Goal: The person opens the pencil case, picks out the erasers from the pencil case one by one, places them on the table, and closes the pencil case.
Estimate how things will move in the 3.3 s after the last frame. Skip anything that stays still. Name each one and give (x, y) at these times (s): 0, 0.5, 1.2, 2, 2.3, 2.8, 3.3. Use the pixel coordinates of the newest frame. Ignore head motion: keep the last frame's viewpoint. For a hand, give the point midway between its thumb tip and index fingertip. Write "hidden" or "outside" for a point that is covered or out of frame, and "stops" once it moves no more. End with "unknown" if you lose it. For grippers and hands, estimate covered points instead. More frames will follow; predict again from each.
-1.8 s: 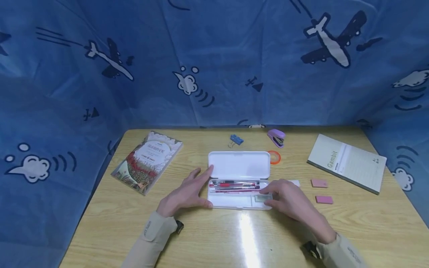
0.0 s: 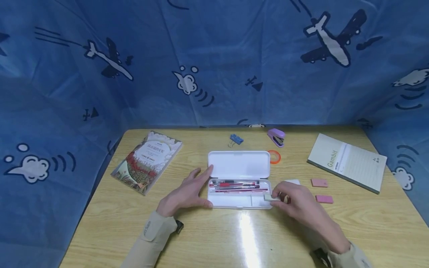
pale green eraser: (271, 198) (304, 202) (330, 216) (326, 217) (326, 217) hidden hidden
right hand: (269, 198) (302, 203) (326, 214) (318, 207) (292, 186) (262, 159) (259, 158)

